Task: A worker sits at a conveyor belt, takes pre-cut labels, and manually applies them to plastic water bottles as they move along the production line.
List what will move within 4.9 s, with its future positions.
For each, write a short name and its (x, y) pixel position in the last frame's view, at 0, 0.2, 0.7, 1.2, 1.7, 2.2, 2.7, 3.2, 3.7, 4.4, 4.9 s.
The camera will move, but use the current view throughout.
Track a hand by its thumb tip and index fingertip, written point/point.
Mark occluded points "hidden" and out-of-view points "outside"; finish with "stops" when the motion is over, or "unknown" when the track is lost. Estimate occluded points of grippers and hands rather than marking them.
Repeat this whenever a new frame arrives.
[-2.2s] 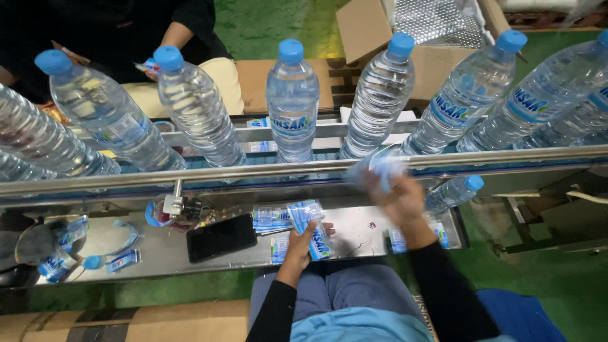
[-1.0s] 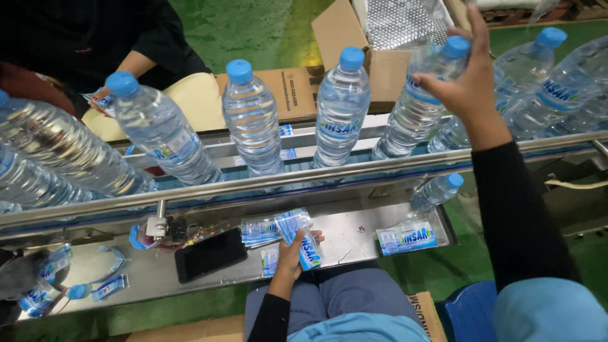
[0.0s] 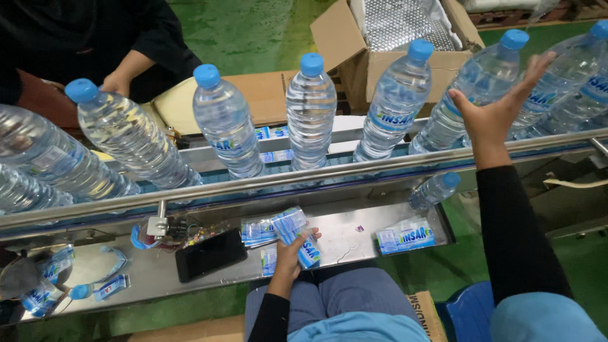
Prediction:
stack of blue bottle labels: (297, 237) (292, 237) (315, 244) (320, 248) (322, 249) (323, 250) (315, 248) stops
blue sleeve label: (465, 106) (558, 87) (558, 87) (558, 87) (558, 87) (558, 87) (558, 87) (558, 87) hidden hidden hidden
blue sleeve label: hidden hidden (317, 231) (400, 98) (414, 72) (430, 108) (460, 105) stops
blue sleeve label: hidden hidden hidden hidden hidden hidden hidden (307, 232) (362, 118) (388, 87) (407, 117)
left hand: (306, 233)/(307, 226) (303, 231)/(302, 223) (321, 238)/(316, 228) (322, 241)/(330, 234) (323, 242)/(332, 236) (325, 242)/(332, 237) (319, 239)/(322, 229) (317, 243)/(312, 235) (313, 243)/(325, 235) stops
right hand: (448, 84)/(548, 59) (469, 96)/(576, 78) (336, 229)/(337, 228) (407, 125)/(413, 97) (404, 66)/(425, 19) (418, 106)/(479, 53) (433, 147)/(491, 137) (325, 234)/(325, 233) (383, 140)/(385, 133) (393, 81)/(423, 30) (406, 115)/(469, 74)

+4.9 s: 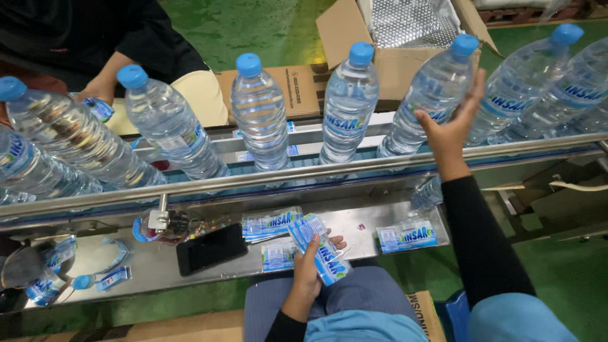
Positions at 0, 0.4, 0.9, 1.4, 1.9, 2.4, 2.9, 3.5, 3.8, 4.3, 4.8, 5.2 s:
blue sleeve label: (426, 112) (516, 105) (516, 105) (516, 105) (516, 105) (516, 105) (516, 105) hidden hidden hidden hidden hidden
blue sleeve label: hidden hidden (342, 178) (342, 66) (369, 117) (412, 113) stops
blue sleeve label: hidden hidden hidden hidden hidden hidden (325, 232) (309, 56) (296, 58) (337, 86) (376, 103) (401, 108)
left hand: (318, 237)/(329, 232) (319, 236)/(326, 230) (316, 238)/(326, 232) (314, 236)/(326, 229) (317, 237)/(329, 232) (319, 237)/(322, 229) (314, 249)/(308, 236) (309, 238)/(318, 230) (307, 237)/(314, 229) (310, 239)/(318, 230) stops
right hand: (416, 112)/(484, 70) (323, 241)/(323, 217) (364, 187)/(372, 182) (337, 57)/(344, 25) (364, 118)/(410, 52) (329, 237)/(339, 195) (341, 217)/(342, 217) (324, 66)/(330, 68) (317, 48)/(323, 45) (333, 88)/(378, 9) (366, 102)/(429, 48) (381, 97)/(459, 71)

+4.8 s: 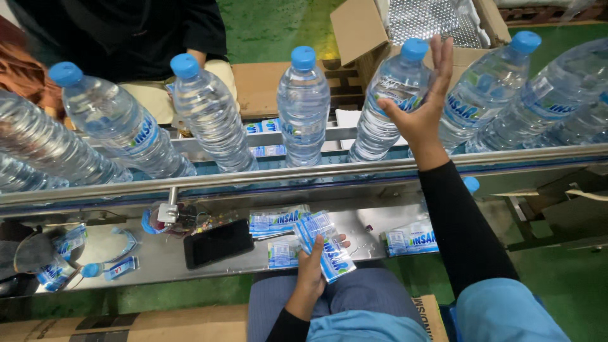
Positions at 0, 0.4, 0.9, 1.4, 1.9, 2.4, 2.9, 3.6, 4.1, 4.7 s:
stack of blue bottle labels: (325, 247) (324, 246) (323, 245) (320, 244) (323, 246) (320, 243) (321, 244) (321, 243) (317, 244) (312, 243)
blue sleeve label: (397, 100) (421, 105) (451, 109) (451, 109) (451, 109) (451, 109) (451, 109) (451, 109) hidden hidden
blue sleeve label: hidden hidden hidden hidden (355, 164) (355, 65) (391, 105) outside stops
blue sleeve label: hidden hidden hidden hidden hidden hidden hidden hidden (332, 234) (334, 219)
left hand: (321, 236)/(327, 229) (321, 236)/(328, 229) (329, 239)/(330, 228) (325, 239)/(320, 229) (320, 237)/(329, 229) (317, 234)/(325, 224) (318, 235)/(326, 225) (323, 237)/(321, 231) (322, 238)/(317, 230) (320, 238)/(311, 229)
right hand: (381, 99)/(451, 44) (396, 93)/(480, 69) (413, 113)/(502, 89) (337, 233)/(336, 222) (383, 155)/(385, 165) (355, 49)/(363, 22) (389, 98)/(440, 38) (354, 208)/(362, 182) (342, 219)/(344, 220) (341, 218)/(343, 216)

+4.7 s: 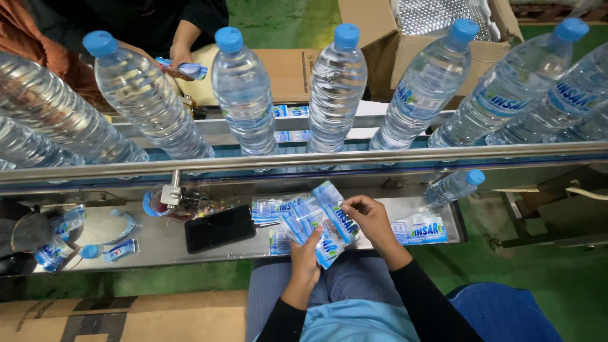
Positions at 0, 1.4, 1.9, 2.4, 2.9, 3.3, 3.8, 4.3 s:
blue sleeve label: (335, 209) (437, 61) (465, 76) (481, 99) (515, 98) stops
blue sleeve label: hidden hidden hidden hidden hidden (336, 221) (446, 52) (441, 70)
left hand: (320, 228)/(311, 218) (318, 222)/(319, 215) (324, 224)/(323, 217) (324, 224)/(325, 217) (322, 227)/(325, 220) (323, 233)/(316, 224) (320, 226)/(325, 216) (317, 226)/(318, 214)
right hand: (343, 208)/(344, 206) (421, 49)/outside (458, 57)/(537, 8) (455, 85)/(557, 51) (332, 229)/(334, 209) (355, 211)/(355, 211) (439, 72)/(443, 78) (424, 55)/(464, 4)

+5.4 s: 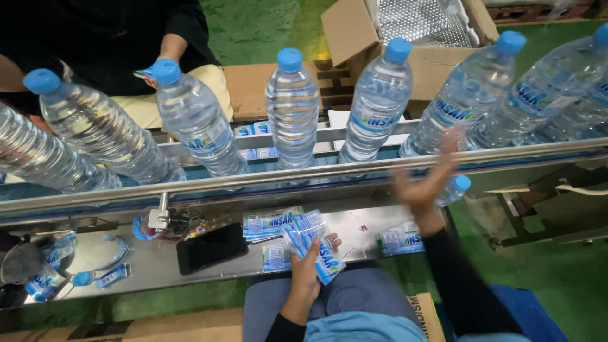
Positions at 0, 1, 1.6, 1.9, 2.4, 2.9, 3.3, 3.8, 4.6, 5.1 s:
blue sleeve label: hidden (324, 238) (448, 64) (431, 50) (448, 98) (465, 111) (593, 103) stops
blue sleeve label: hidden hidden hidden hidden hidden hidden hidden (316, 231) (435, 50) (431, 97)
left hand: (318, 239)/(320, 230) (313, 240)/(304, 231) (315, 235)/(317, 227) (316, 235)/(320, 228) (316, 236)/(319, 229) (320, 239)/(320, 229) (321, 238)/(316, 227) stops
right hand: (397, 164)/(449, 140) (332, 227)/(328, 225) (438, 81)/(444, 76) (416, 40)/(435, 17) (435, 94)/(493, 36) (442, 96)/(526, 65) (348, 210)/(361, 179) (331, 232)/(328, 226) (428, 46)/(429, 45) (411, 83)/(480, 25)

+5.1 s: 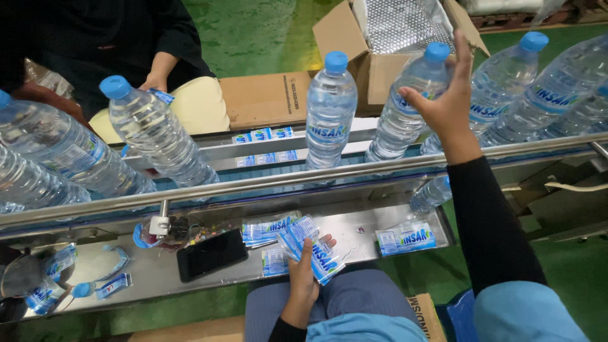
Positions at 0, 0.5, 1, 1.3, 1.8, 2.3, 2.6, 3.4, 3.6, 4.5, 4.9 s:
blue sleeve label: (415, 98) (445, 112) (445, 112) (445, 112) (445, 112) (445, 112) (445, 112) hidden hidden hidden hidden
blue sleeve label: hidden hidden hidden (318, 231) (312, 97) (290, 88) (314, 121) (363, 124) stops
blue sleeve label: hidden hidden hidden hidden (313, 172) (326, 225) stops
blue sleeve label: hidden hidden hidden hidden hidden hidden hidden hidden hidden (318, 235) (321, 189)
left hand: (309, 240)/(312, 231) (314, 242)/(316, 233) (315, 246)/(310, 237) (312, 245)/(307, 237) (298, 244)/(304, 234) (299, 242)/(305, 234) (302, 243)/(306, 234) (315, 245)/(317, 238) (320, 246)/(322, 238) (314, 246)/(304, 236) (313, 243)/(312, 235)
right hand: (400, 89)/(460, 34) (418, 113)/(501, 85) (320, 248)/(321, 233) (337, 224)/(339, 223) (318, 121)/(314, 111) (282, 90)/(289, 36) (301, 119)/(333, 47) (334, 219)/(341, 195) (324, 248)/(323, 227) (326, 232)/(323, 224) (341, 184)/(343, 185)

